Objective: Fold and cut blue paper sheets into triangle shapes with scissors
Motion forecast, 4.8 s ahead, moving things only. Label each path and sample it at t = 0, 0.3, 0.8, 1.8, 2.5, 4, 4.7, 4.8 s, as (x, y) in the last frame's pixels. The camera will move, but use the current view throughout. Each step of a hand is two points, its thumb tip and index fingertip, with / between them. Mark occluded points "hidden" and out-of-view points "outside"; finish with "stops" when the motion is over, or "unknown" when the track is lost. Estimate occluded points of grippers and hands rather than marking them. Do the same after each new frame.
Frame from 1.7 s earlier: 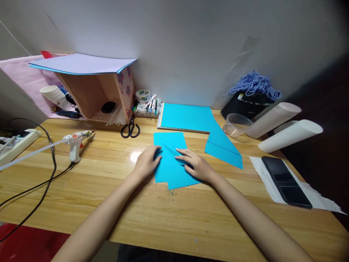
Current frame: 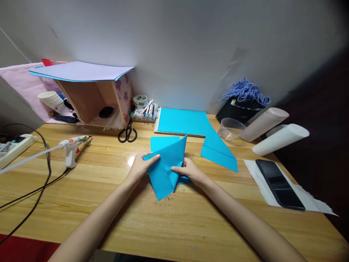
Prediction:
blue paper sheet: (165, 167) (166, 168) (167, 173) (165, 178) (166, 177) (166, 178) (165, 177) (167, 180)
left hand: (160, 156)/(159, 156) (160, 156)/(158, 157) (159, 158)/(159, 156) (161, 161)/(159, 165) stops
right hand: (172, 168)/(169, 160) (180, 154)/(177, 152) (183, 151)/(182, 153) (182, 153)/(183, 154) (188, 147)/(187, 147) (191, 145)/(188, 146) (188, 146)/(186, 146) (184, 151)/(183, 149)

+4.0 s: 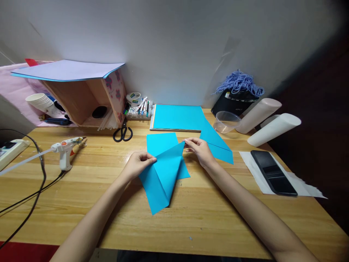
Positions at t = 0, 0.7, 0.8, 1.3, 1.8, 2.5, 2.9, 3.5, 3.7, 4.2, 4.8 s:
blue paper sheet: (162, 175) (161, 174) (163, 177) (162, 176) (163, 177) (161, 174) (161, 173) (160, 169) (159, 167) stops
left hand: (157, 159)/(154, 162) (157, 159)/(155, 162) (158, 159)/(156, 163) (159, 160)/(157, 163) (159, 160)/(157, 163) (157, 157)/(155, 160) (156, 156)/(154, 158) (154, 153)/(152, 155) (153, 153)/(151, 154) (151, 152)/(150, 154) (150, 151)/(148, 153)
right hand: (185, 140)/(184, 142) (183, 142)/(181, 142) (179, 147)/(178, 144) (180, 144)/(184, 151) (182, 143)/(180, 143) (175, 151)/(178, 159) (172, 156)/(175, 163) (169, 161)/(173, 167) (169, 163)/(172, 169) (168, 171)/(173, 174) (171, 184)/(177, 174)

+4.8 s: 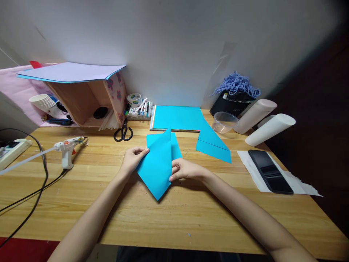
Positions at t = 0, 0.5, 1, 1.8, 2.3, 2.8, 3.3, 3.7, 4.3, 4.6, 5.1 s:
blue paper sheet: (156, 165) (155, 163) (161, 154) (161, 144) (151, 137) (159, 142) (162, 145) (153, 139) (147, 137) (150, 138) (149, 139)
left hand: (150, 150)/(148, 152) (148, 149)/(146, 151) (133, 139)/(149, 147) (161, 158)/(162, 162) (151, 150)/(154, 156) (159, 155)/(161, 160) (162, 158)/(163, 164) (154, 153)/(157, 159) (149, 150)/(151, 155) (153, 154)/(155, 160) (156, 156)/(157, 162)
right hand: (170, 182)/(176, 172) (173, 186)/(172, 177) (175, 153)/(178, 157) (168, 157)/(168, 162) (180, 143)/(179, 148) (170, 155)/(173, 159) (169, 159)/(167, 164) (177, 150)/(177, 153) (189, 136)/(185, 136) (179, 150)/(180, 152) (174, 153)/(176, 155)

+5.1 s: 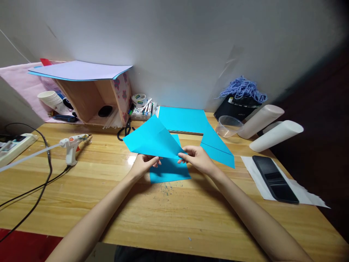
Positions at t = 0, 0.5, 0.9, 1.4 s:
blue paper sheet: (153, 140) (151, 142) (163, 133) (220, 120)
left hand: (160, 157)/(160, 162) (157, 155)/(156, 164) (149, 149)/(147, 156) (149, 146)/(150, 147)
right hand: (179, 155)/(179, 157) (179, 154)/(181, 157) (189, 149)/(190, 153) (236, 124)/(237, 121)

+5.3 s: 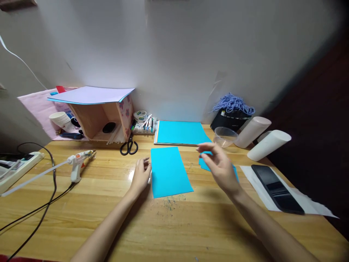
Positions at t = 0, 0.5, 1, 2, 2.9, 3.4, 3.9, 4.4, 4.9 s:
blue paper sheet: (170, 171) (171, 171) (172, 170) (169, 170) (157, 161) (174, 172) (177, 172) (180, 167) (180, 171)
blue paper sheet: hidden hidden (176, 190) (171, 192) (158, 158) stops
left hand: (152, 164)/(151, 159) (157, 169)/(155, 160) (158, 170)/(155, 160) (155, 166)/(151, 162) (141, 155)/(142, 153) (162, 173)/(164, 165) (164, 178)/(167, 169) (165, 179)/(170, 172) (166, 181)/(168, 167)

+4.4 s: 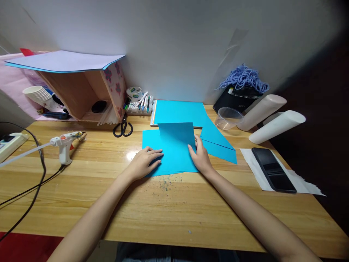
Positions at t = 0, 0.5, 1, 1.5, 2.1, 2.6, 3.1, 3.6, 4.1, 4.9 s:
blue paper sheet: (177, 149) (177, 154) (176, 156) (173, 158) (172, 159) (172, 159) (172, 157) (176, 158) (177, 159) (167, 174)
left hand: (161, 162)/(167, 155) (161, 163)/(165, 149) (161, 163)/(164, 150) (161, 162)/(161, 148) (162, 163)/(164, 148) (162, 163)/(164, 150) (165, 164)/(164, 149) (165, 164)/(165, 150) (165, 164)/(164, 150) (162, 157)/(154, 165)
right hand: (189, 146)/(191, 134) (188, 148)/(186, 141) (189, 153)/(179, 138) (183, 156)/(172, 151) (183, 159)/(171, 155) (183, 159)/(171, 155) (179, 159)/(172, 155) (190, 152)/(196, 162) (192, 148)/(193, 150) (176, 165)/(172, 159)

